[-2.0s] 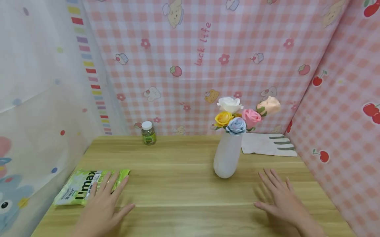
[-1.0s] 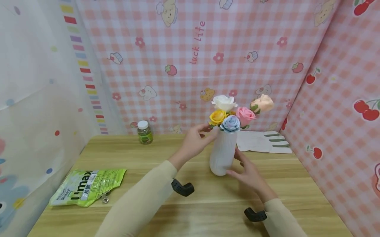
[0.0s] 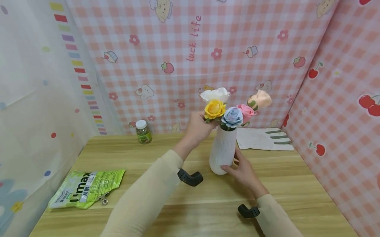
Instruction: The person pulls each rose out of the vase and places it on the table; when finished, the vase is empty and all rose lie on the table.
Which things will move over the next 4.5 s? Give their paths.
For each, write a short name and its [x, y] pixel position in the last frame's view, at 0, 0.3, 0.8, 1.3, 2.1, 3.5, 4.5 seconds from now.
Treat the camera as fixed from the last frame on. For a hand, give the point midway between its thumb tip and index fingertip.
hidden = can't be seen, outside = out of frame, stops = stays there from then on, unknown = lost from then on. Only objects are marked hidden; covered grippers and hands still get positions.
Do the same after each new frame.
yellow rose: [214, 109] [213, 108] [193, 88] [139, 82] [115, 119] [146, 150] [149, 152]
left hand: [219, 118] [218, 117] [203, 96] [158, 88] [129, 125] [147, 159] [145, 158]

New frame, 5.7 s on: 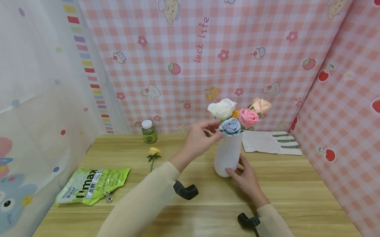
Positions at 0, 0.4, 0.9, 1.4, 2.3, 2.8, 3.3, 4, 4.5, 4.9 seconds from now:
blue rose: [231, 126] [234, 128] [232, 119] [230, 110] [223, 110] [213, 101] [182, 91] [132, 109] [161, 129] [175, 140]
left hand: [220, 128] [233, 131] [231, 125] [231, 116] [224, 121] [220, 113] [196, 100] [151, 112] [170, 136] [177, 149]

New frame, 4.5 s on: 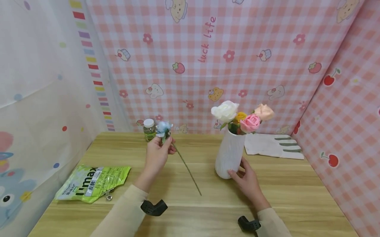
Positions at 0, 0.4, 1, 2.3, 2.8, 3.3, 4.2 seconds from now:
blue rose: [164, 129] [178, 140] [177, 146] [173, 151] stops
left hand: [172, 136] [179, 149] [177, 155] [173, 159] [171, 160] [176, 144] [216, 133]

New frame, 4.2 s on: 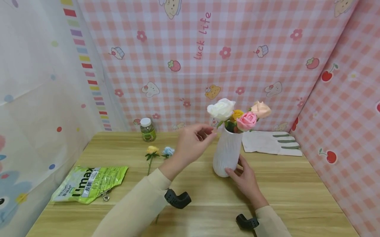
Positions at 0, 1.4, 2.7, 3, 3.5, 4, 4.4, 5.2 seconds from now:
pink rose: [246, 121] [247, 121] [230, 89] [206, 82] [175, 78] [124, 93] [117, 113] [171, 140]
left hand: [213, 132] [234, 126] [228, 105] [213, 101] [191, 94] [150, 100] [139, 122] [176, 151]

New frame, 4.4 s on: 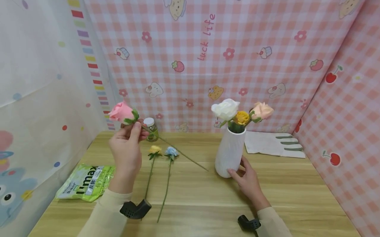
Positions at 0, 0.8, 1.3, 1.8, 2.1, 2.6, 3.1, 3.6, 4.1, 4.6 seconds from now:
pink rose: [122, 113] [174, 140] [181, 146] [182, 151] stops
left hand: [143, 121] [179, 151] [182, 159] [183, 163] [183, 162] [185, 158] [183, 153] [208, 120] [224, 121] [232, 120]

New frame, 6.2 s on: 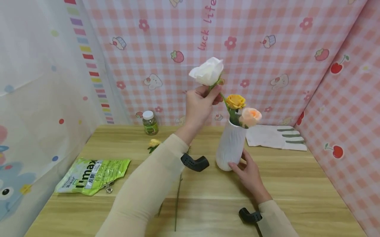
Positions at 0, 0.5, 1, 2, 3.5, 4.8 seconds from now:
white rose: [207, 72] [178, 66] [137, 75] [196, 125] [198, 143] hidden
left hand: [219, 89] [196, 81] [159, 84] [199, 138] [199, 156] [239, 115]

